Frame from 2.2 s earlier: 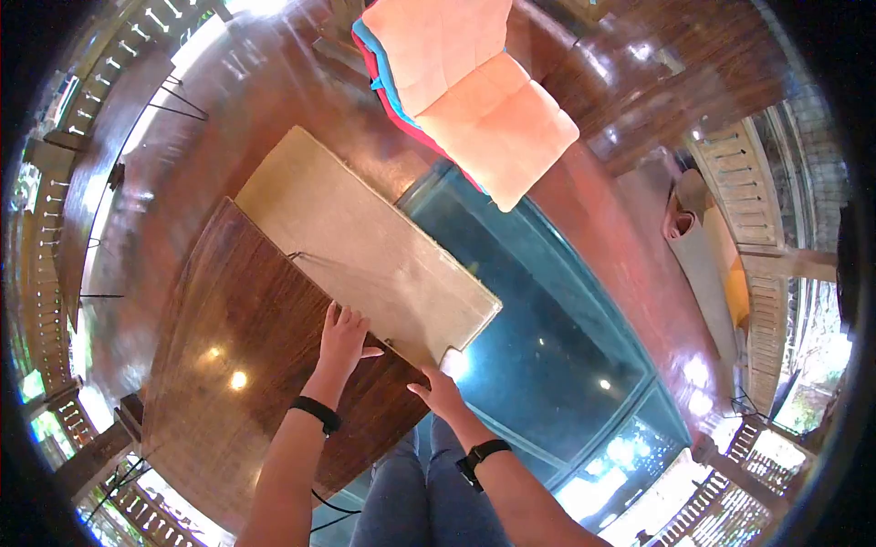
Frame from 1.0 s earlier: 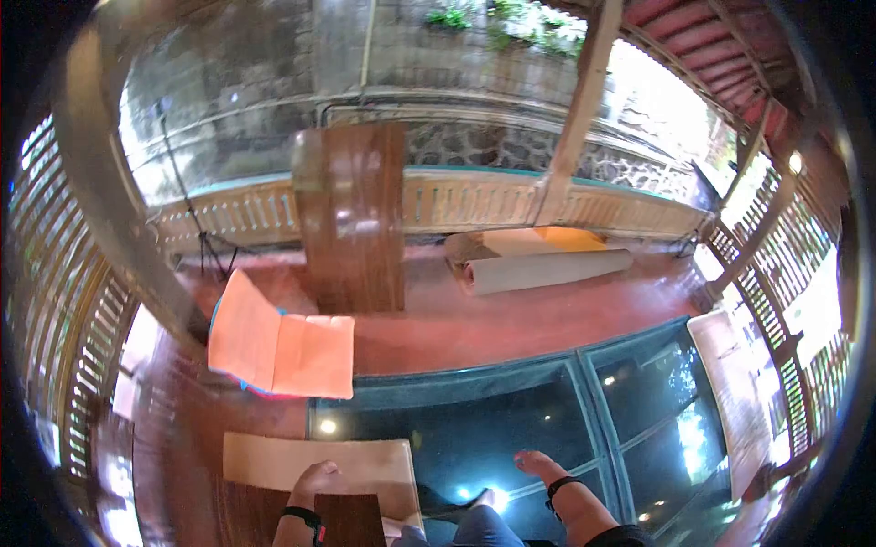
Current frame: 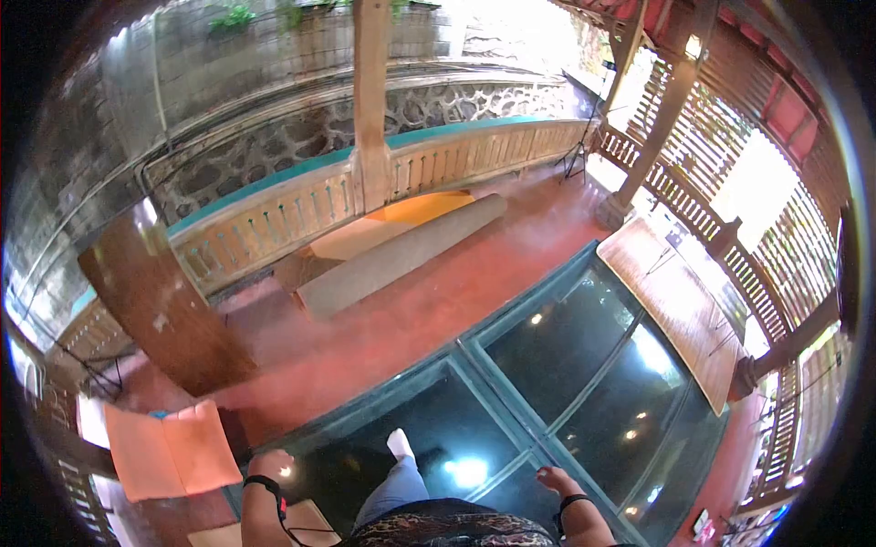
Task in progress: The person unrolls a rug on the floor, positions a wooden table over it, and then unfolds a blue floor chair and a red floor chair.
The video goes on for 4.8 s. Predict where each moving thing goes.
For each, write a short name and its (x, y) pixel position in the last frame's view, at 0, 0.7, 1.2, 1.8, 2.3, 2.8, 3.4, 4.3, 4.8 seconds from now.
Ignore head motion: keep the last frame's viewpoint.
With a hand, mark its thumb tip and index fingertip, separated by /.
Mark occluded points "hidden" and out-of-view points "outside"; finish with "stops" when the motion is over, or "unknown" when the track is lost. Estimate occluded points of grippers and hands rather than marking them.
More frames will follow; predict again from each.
orange and brown geometric rug: (397, 250) (397, 250) (397, 250) (397, 250) (397, 250) (397, 250) (441, 244) (446, 227) (465, 240)
left hand: (289, 460)/(284, 463) (403, 277)/(401, 277) (388, 281)/(383, 287) (438, 203)/(434, 204) (472, 215)/(467, 218) (466, 222)/(460, 221) (464, 217)/(458, 213) (519, 170)/(507, 175) (541, 178)/(528, 182)
right hand: (533, 479)/(534, 475) (547, 386)/(547, 387) (540, 249)/(539, 248) (522, 196)/(519, 196) (511, 193)/(509, 194) (475, 207)/(467, 199) (489, 195)/(495, 194) (519, 183)/(520, 186) (540, 193)/(534, 191)

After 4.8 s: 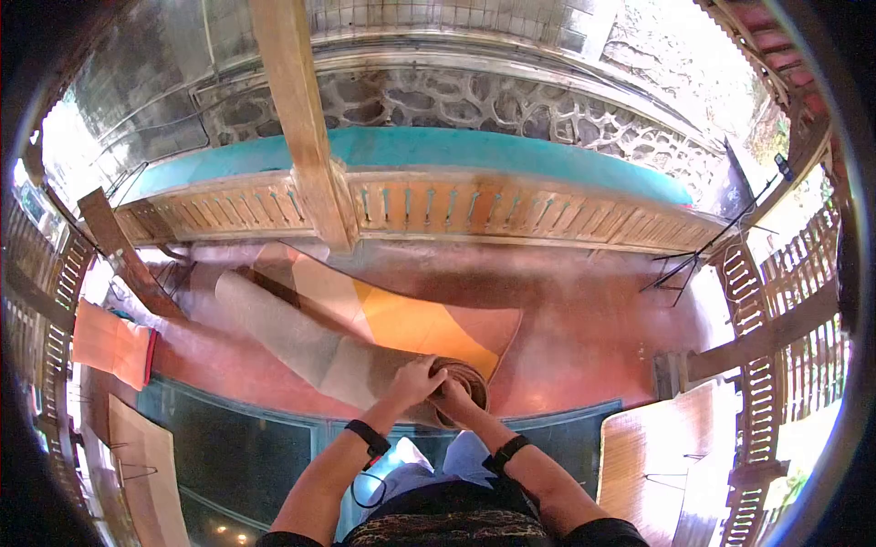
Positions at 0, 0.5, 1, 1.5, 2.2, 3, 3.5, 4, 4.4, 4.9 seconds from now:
orange and brown geometric rug: (356, 349) (349, 362) (335, 371) (340, 383) (434, 428) (498, 481) (479, 486) (493, 483) (506, 458) (549, 417)
left hand: (446, 375)/(431, 358) (388, 409)/(385, 404) (331, 462)/(337, 446) (312, 510)/(312, 495) outside/(392, 538) outside outside outside (475, 528)/(468, 524) (562, 462)/(561, 452)
right hand: (425, 397)/(426, 383) (415, 450)/(400, 441) (445, 401)/(473, 386) (445, 427)/(444, 418) (554, 497)/(555, 487) outside outside outside (563, 539)/(565, 529) (613, 497)/(615, 489)

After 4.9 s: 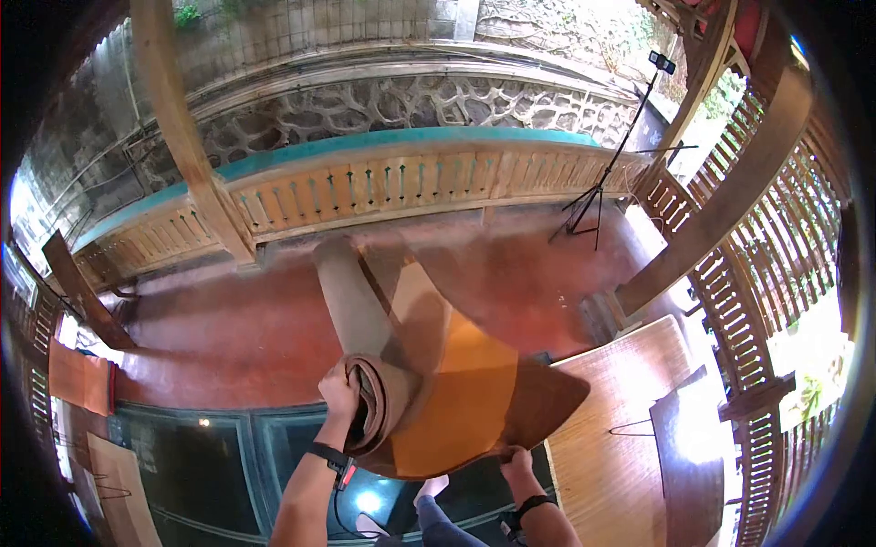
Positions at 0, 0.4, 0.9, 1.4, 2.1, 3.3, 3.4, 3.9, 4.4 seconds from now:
orange and brown geometric rug: (418, 362) (453, 379) (437, 417) (425, 426) (420, 432) (365, 444) (351, 439) (337, 433) (343, 426)
left hand: (352, 371)/(347, 358) (359, 422)/(356, 411) (335, 515)/(333, 503) (321, 514)/(318, 503) outside/(394, 540) (309, 536)/(307, 532) (299, 529)/(297, 525) (284, 531)/(283, 527) (240, 495)/(240, 491)
right hand: (510, 446)/(514, 436) (534, 473)/(539, 465) (493, 511)/(499, 505) (464, 524)/(461, 522) (467, 513)/(477, 512) (347, 544)/(355, 539) outside/(335, 541) (359, 542)/(362, 538) (325, 513)/(331, 507)

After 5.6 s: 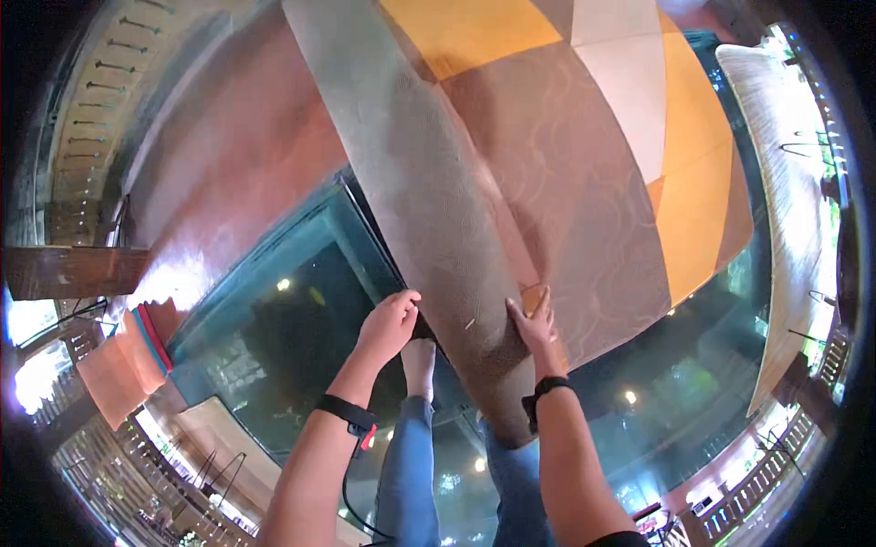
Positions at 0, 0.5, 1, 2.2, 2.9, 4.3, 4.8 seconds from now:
orange and brown geometric rug: (527, 178) (521, 150) (479, 140) (322, 199) (240, 220) (204, 291) (120, 288)
left hand: (413, 309)/(416, 296) (389, 323)/(434, 299) (317, 396)/(337, 392) (234, 369)/(254, 367) (200, 394)/(214, 391) (183, 381)/(183, 375) (125, 386)/(128, 385)
right hand: (512, 301)/(537, 291) (444, 403)/(457, 387) (365, 471)/(431, 441) (269, 474)/(293, 471) (260, 466)/(272, 459) (258, 445)/(264, 438) (192, 460)/(197, 453)

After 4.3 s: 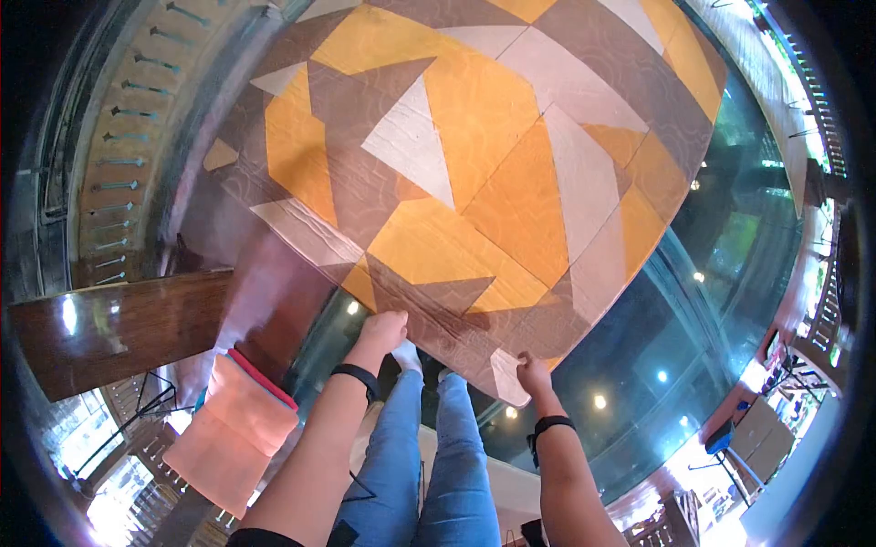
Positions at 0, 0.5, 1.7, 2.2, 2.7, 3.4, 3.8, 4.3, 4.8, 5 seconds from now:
orange and brown geometric rug: (458, 150) (444, 73) (440, 175) (458, 158) (479, 83) stops
left hand: (404, 329)/(399, 324) (331, 359)/(331, 359) (346, 283)/(333, 278) (342, 291)/(327, 286) (329, 284)/(302, 253) (496, 429)/(498, 379) (516, 439)/(510, 416) outside (214, 546)/(213, 535) (165, 507)/(163, 497)
right hand: (520, 366)/(519, 357) (485, 413)/(488, 396) (464, 372)/(470, 344) (475, 357)/(469, 341) (486, 387)/(492, 362) (620, 501)/(632, 471) (694, 459)/(692, 438) (572, 526)/(542, 514) (244, 498)/(225, 475) (184, 419)/(175, 400)

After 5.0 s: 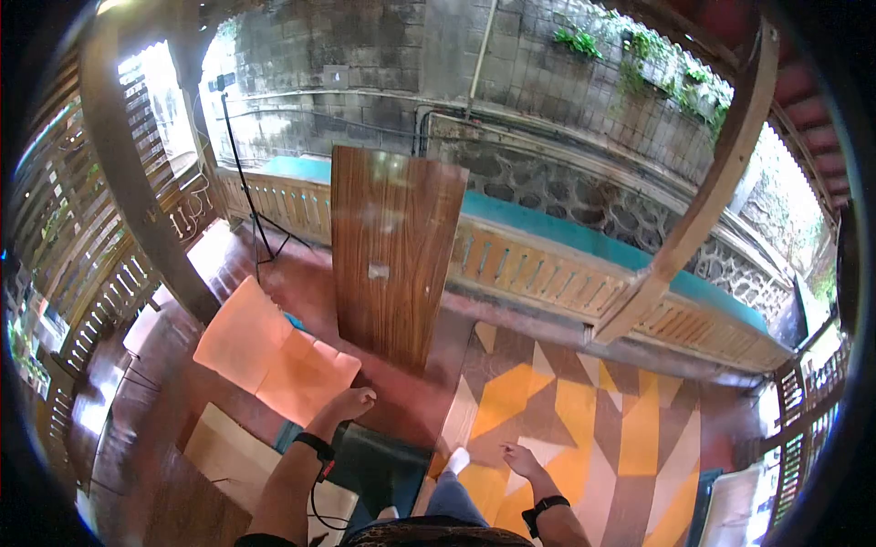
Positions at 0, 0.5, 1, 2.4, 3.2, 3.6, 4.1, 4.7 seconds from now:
dark wooden table with hairpin legs: (393, 253) (393, 253) (395, 243) (355, 237) (378, 253) (372, 263) (393, 277) (431, 296)
left hand: (373, 403)/(373, 397) (388, 329)/(389, 327) (377, 247)/(379, 243) (421, 183)/(414, 178) (427, 296)/(398, 269) (408, 319)/(382, 294) (419, 326)/(393, 299) (449, 336)/(429, 310)
right hand: (502, 455)/(500, 445) (505, 320)/(499, 313) (458, 174)/(458, 157) (438, 204)/(434, 191) (405, 218)/(409, 212) (392, 227)/(399, 221) (405, 236)/(411, 228) (463, 249)/(466, 247)

